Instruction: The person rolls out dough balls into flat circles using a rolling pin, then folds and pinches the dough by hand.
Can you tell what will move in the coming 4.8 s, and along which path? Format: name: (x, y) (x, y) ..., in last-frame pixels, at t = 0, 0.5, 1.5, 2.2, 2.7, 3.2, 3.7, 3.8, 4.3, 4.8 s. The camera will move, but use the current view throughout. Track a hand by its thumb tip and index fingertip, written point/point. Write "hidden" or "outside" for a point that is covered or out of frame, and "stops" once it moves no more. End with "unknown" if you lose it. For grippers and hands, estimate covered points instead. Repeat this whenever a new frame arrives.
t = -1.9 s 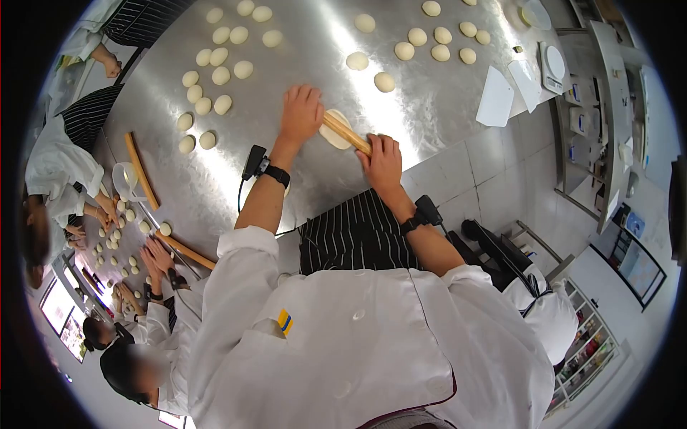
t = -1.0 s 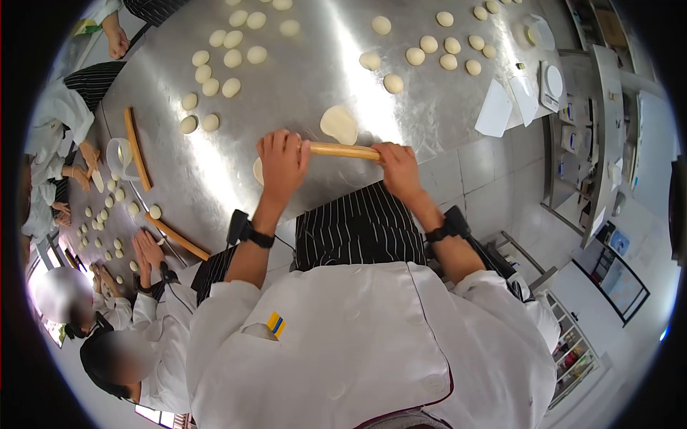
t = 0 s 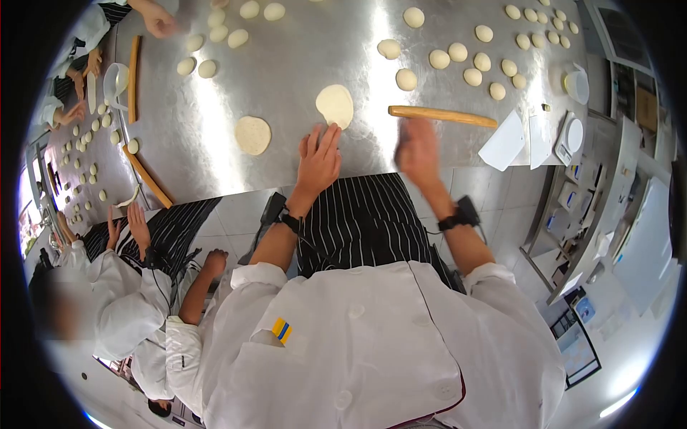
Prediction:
right hand: (411, 141)/(409, 121) (349, 151)/(347, 128) (354, 155)/(352, 129) (349, 147)/(351, 120) (354, 151)/(353, 125) (346, 156)/(343, 133) (345, 156)/(345, 132) (346, 156)/(349, 131) (349, 155)/(351, 130) (356, 154)/(358, 127)

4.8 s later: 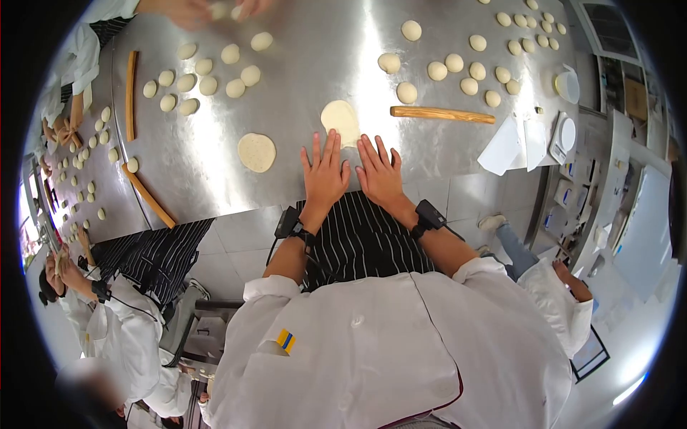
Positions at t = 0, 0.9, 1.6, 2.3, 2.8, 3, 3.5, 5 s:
wooden rolling pin: (443, 114) (443, 114) (431, 166) (490, 199) (484, 192) (487, 185) (482, 180) (345, 126)
round dough ball: (390, 62) (390, 62) (390, 62) (390, 62) (391, 64) (385, 61) (445, 46) (442, 45)
left hand: (344, 162)/(337, 135) (338, 170)/(339, 147) (390, 105)/(388, 83) (481, 127)/(491, 113) (408, 68)/(405, 51) (400, 67)/(400, 56) (453, 45)/(452, 34) (318, 134)/(304, 115)
right hand: (360, 167)/(362, 141) (378, 161)/(384, 136) (443, 176)/(443, 166) (475, 207)/(481, 205) (472, 203)/(477, 201) (473, 197)/(479, 193) (472, 196)/(477, 192) (363, 127)/(363, 103)

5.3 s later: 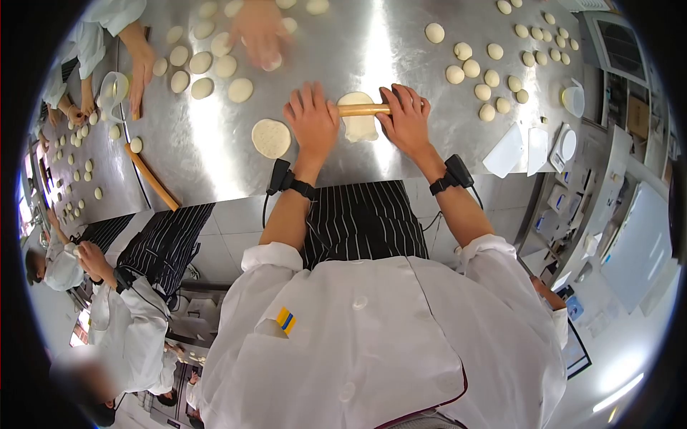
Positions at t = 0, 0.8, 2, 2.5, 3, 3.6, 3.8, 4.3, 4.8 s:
wooden rolling pin: (362, 109) (361, 85) (411, 95) (415, 70) stops
left hand: (330, 102)/(318, 83) (322, 67)/(316, 70) (352, 99)/(354, 85) (345, 103)/(349, 92) (349, 108)/(354, 97) (355, 118)/(354, 112) (354, 118)/(352, 111) (350, 115)/(346, 105) (349, 116)/(345, 104)
right hand: (378, 113)/(385, 89) (380, 72)/(393, 83) (431, 111)/(436, 120) (406, 100)/(417, 80) (362, 107)/(361, 97) (361, 114)/(363, 111) (362, 116)/(365, 111) (364, 116)/(367, 103) (363, 115)/(367, 103)

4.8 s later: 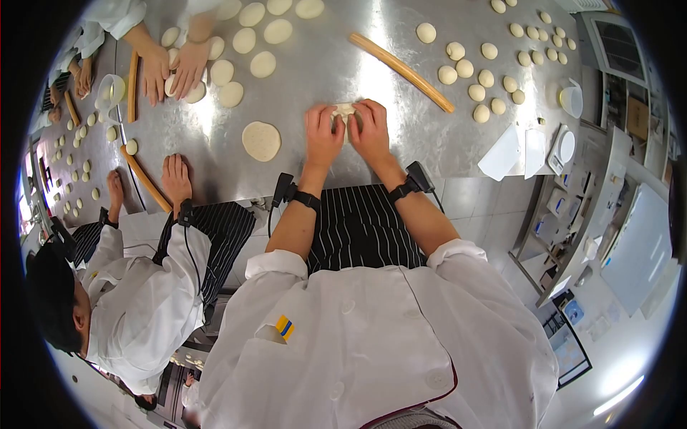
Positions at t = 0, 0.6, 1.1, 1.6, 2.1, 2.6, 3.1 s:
left hand: (338, 117)/(334, 106) (341, 119)/(337, 107) (341, 118)/(337, 106) (339, 122)/(340, 110) (337, 131)/(340, 121) (338, 139)/(341, 126) (337, 139)/(340, 124)
right hand: (352, 116)/(356, 103) (354, 118)/(356, 105) (354, 117)/(355, 104) (356, 120)/(354, 108) (359, 126)/(356, 116) (360, 131)/(356, 122) (361, 134)/(355, 123)

